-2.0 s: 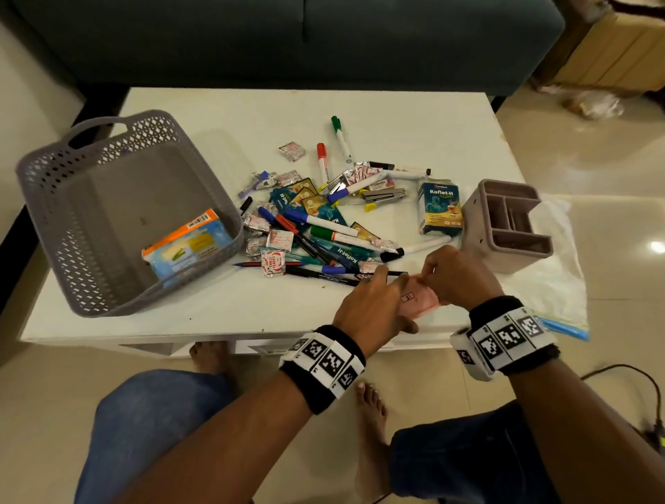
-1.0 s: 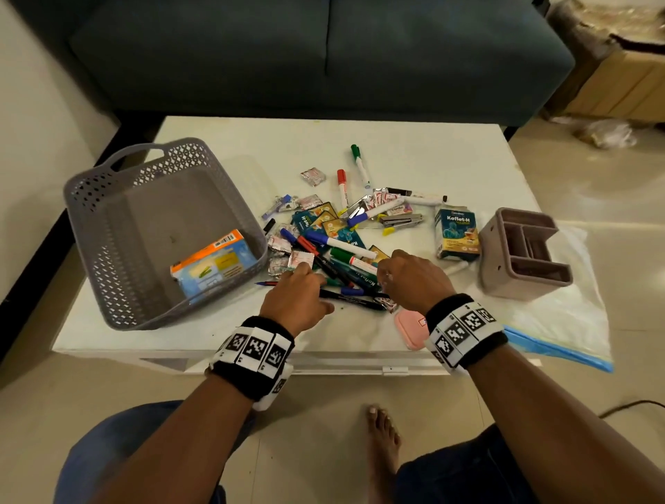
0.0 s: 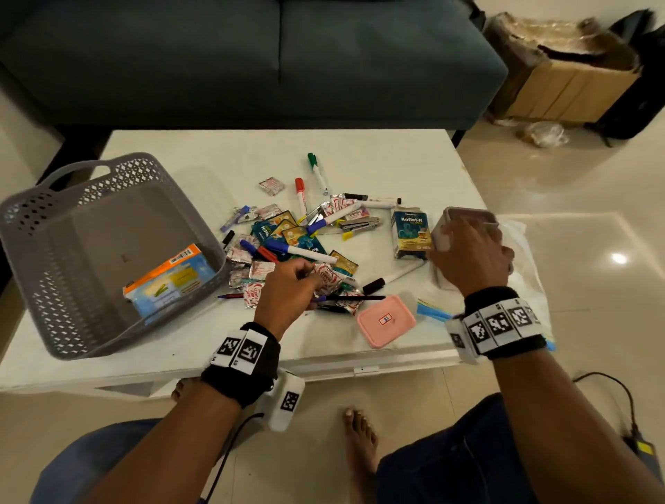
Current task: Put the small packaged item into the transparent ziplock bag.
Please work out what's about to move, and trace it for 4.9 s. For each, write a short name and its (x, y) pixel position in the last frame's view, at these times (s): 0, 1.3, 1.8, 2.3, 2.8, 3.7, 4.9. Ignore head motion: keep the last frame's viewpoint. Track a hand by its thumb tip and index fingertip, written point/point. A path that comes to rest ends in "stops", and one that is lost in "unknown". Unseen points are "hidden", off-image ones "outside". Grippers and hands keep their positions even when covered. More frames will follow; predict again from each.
clear ziplock bag with blue seal: (523, 275) (523, 275) (523, 275) (500, 271) (358, 289) (190, 379) (143, 425)
mauve desk organizer: (464, 234) (379, 227) (381, 247) (381, 247) (378, 247) (372, 246) (474, 277)
red-and-white sachets: (325, 276) (301, 275) (303, 275) (303, 290) (258, 365) stops
left hand: (318, 275)/(321, 276) (301, 267)/(300, 274) (299, 268)/(297, 271) (297, 285)/(299, 278) (298, 271)/(297, 261) (180, 304)/(130, 259) (129, 307)/(117, 274)
right hand: (430, 247)/(442, 234) (361, 255)/(363, 232) (415, 222)/(425, 221) (457, 303)/(448, 295) (348, 225)/(352, 220) (379, 283)/(367, 250) (437, 296)/(452, 269)

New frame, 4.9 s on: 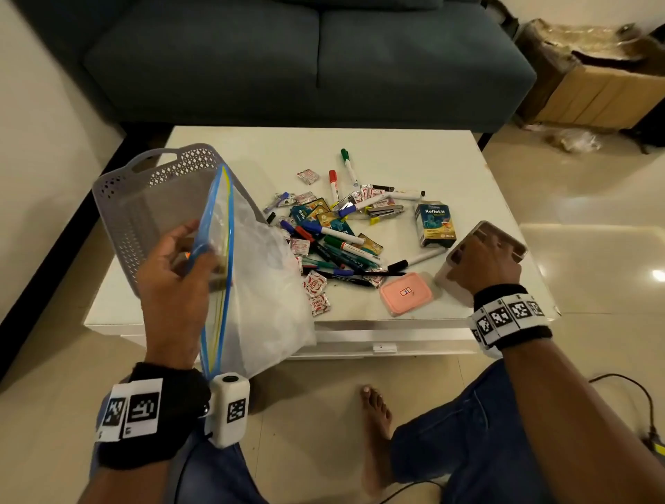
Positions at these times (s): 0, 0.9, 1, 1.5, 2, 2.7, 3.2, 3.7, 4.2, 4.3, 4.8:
clear ziplock bag with blue seal: (255, 286) (203, 283) (201, 288) (276, 337) (237, 320) (141, 300) (244, 348) (258, 341) (266, 341) (264, 332) (216, 323)
small pink lidded box: (405, 294) (388, 233) (390, 232) (403, 231) stops
red-and-white sachets: (317, 293) (317, 293) (317, 293) (317, 293) (317, 293) (297, 305) (292, 304) (292, 293) (279, 250) (211, 252) hidden
left hand: (215, 246)/(207, 222) (152, 247)/(182, 240) (144, 253)/(173, 243) (270, 314)/(285, 313) (177, 288)/(188, 281) (80, 272)/(80, 266) (235, 310)/(208, 283) (257, 316)/(235, 293) (269, 315)/(259, 284) (267, 309)/(257, 280) (278, 322)/(278, 290)
right hand: (453, 273)/(468, 250) (389, 247)/(387, 220) (392, 245)/(386, 223) (378, 285)/(381, 273) (377, 259)/(382, 260) (316, 331)/(298, 298) (320, 305)/(301, 296) (311, 305)/(306, 291) (313, 258)/(314, 241) (300, 261)/(301, 239) (272, 347)/(264, 333)

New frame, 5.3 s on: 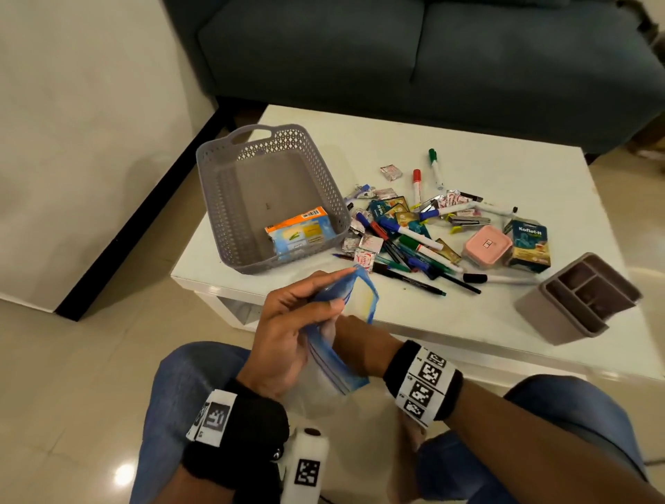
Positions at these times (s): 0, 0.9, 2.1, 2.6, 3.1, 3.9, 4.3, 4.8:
clear ziplock bag with blue seal: (338, 338) (296, 306) (298, 327) (287, 310) (295, 316) stops
pair of red-and-white sachets: (367, 251) (356, 241) (295, 305) hidden hidden hidden hidden hidden
bunch of red-and-white sachets: (353, 235) (353, 235) (353, 235) (353, 235) (353, 239) (352, 245) (351, 254) (380, 214)
left hand: (342, 305)/(349, 272) (266, 276)/(264, 250) (285, 271)/(281, 254) (265, 269)/(263, 256) (277, 272)/(275, 262) stops
right hand: (319, 338)/(319, 335) (355, 259)/(365, 226) (289, 313)/(288, 295) (296, 300)/(291, 293) (347, 235)/(357, 219) (344, 244)/(358, 245) (345, 247)/(354, 247) (376, 221)/(380, 212)

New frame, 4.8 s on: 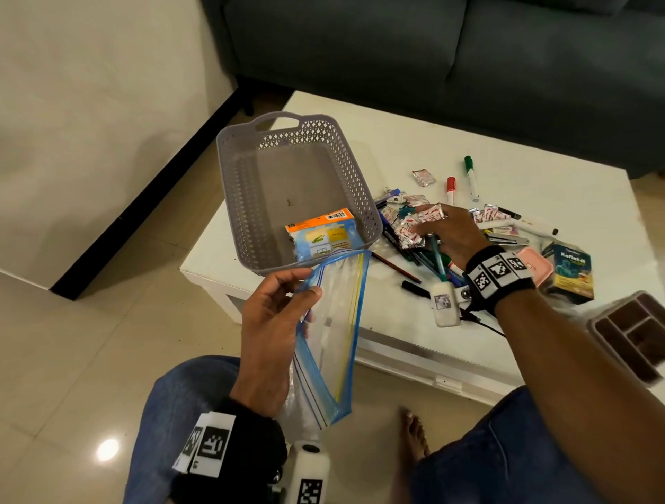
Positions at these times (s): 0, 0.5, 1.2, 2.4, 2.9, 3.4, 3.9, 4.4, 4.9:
clear ziplock bag with blue seal: (327, 343) (343, 342) (345, 326) (367, 323) (369, 314) (370, 315) (372, 324) stops
bunch of red-and-white sachets: (416, 224) (402, 263) hidden hidden hidden hidden hidden hidden hidden
small square red-and-white sachet: (423, 178) (423, 178) (423, 178) (417, 176) (416, 178) (413, 188) hidden hidden hidden
left hand: (312, 289)/(310, 276) (331, 286)/(328, 269) (319, 290)/(318, 273) (333, 283)/(323, 259) (339, 292)/(327, 262) (342, 293)/(329, 262) stops
right hand: (411, 232)/(416, 222) (398, 262)/(399, 261) (393, 227)/(390, 233) (416, 184)/(432, 176) (421, 166)/(430, 166) (409, 189)/(407, 176) (389, 213)/(393, 204) (388, 220)/(391, 212) (402, 217)/(400, 212)

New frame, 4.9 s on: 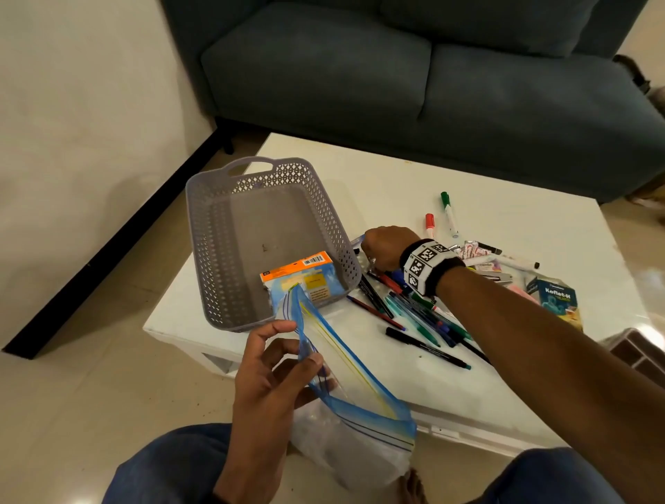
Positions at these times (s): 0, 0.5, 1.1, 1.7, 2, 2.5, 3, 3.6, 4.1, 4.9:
clear ziplock bag with blue seal: (351, 400) (349, 399) (348, 405) (353, 407) (358, 409) (355, 413) (353, 457) (363, 426) (369, 423) (376, 432)
small square red-and-white sachet: hidden hidden hidden (427, 218) (432, 222) (429, 266) hidden hidden hidden hidden
red-and-white foil sachet strip: (473, 250) (473, 250) (473, 250) (473, 250) (473, 250) (473, 250) (473, 250) (473, 250) (462, 256) (383, 397)
dark green lozenge packet: hidden hidden hidden (405, 220) (388, 231) (396, 234) stops
left hand: (313, 357)/(301, 329) (311, 359)/(299, 328) (311, 358)/(300, 330) (320, 358)/(308, 332) (324, 360)/(314, 332) (322, 358)/(310, 330) (347, 381)/(352, 350) (339, 369)/(340, 340) (350, 365)/(356, 337) (356, 361)/(360, 334)
right hand: (379, 261)/(377, 256) (378, 260)/(379, 249) (379, 263)/(382, 252) (415, 225)/(427, 220) (421, 227)/(433, 223) (416, 273)/(425, 265) (325, 417)/(320, 408) (489, 247)/(475, 228) (467, 260)/(462, 251) (377, 380)/(379, 378)

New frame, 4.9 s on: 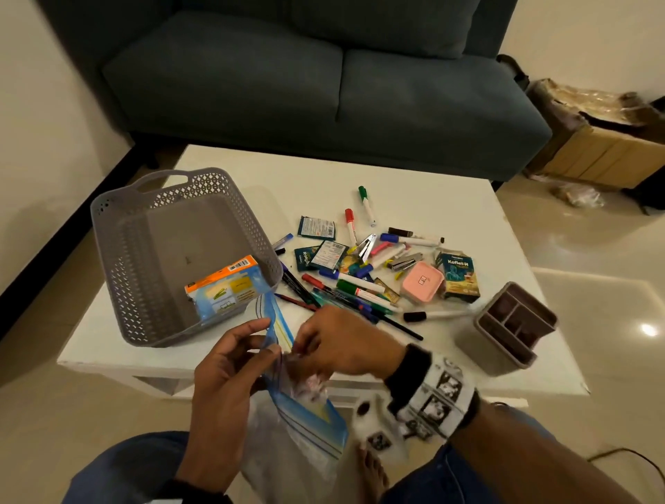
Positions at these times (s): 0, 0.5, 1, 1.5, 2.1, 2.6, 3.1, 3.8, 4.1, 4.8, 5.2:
clear ziplock bag with blue seal: (293, 410) (297, 415) (334, 409) (318, 380) (343, 317) (295, 349) (308, 349) (331, 352) (309, 378) (285, 361) (263, 350)
left hand: (272, 351)/(271, 325) (255, 345)/(248, 311) (274, 350)/(271, 324) (238, 335)/(201, 302) (293, 371)/(287, 350) (218, 332)/(226, 331) (258, 349)/(191, 290) (300, 374)/(262, 312) (289, 351)/(280, 325) (273, 344)/(284, 342) (292, 360)/(298, 326)
right hand: (295, 365)/(299, 363) (276, 381)/(266, 358) (341, 344)/(329, 318) (380, 369)/(369, 354) (412, 283)/(414, 288) (378, 316)/(372, 292) (367, 371)/(360, 292) (356, 329)/(344, 350) (343, 342)/(352, 278) (323, 330)/(336, 278) (277, 373)/(305, 305)

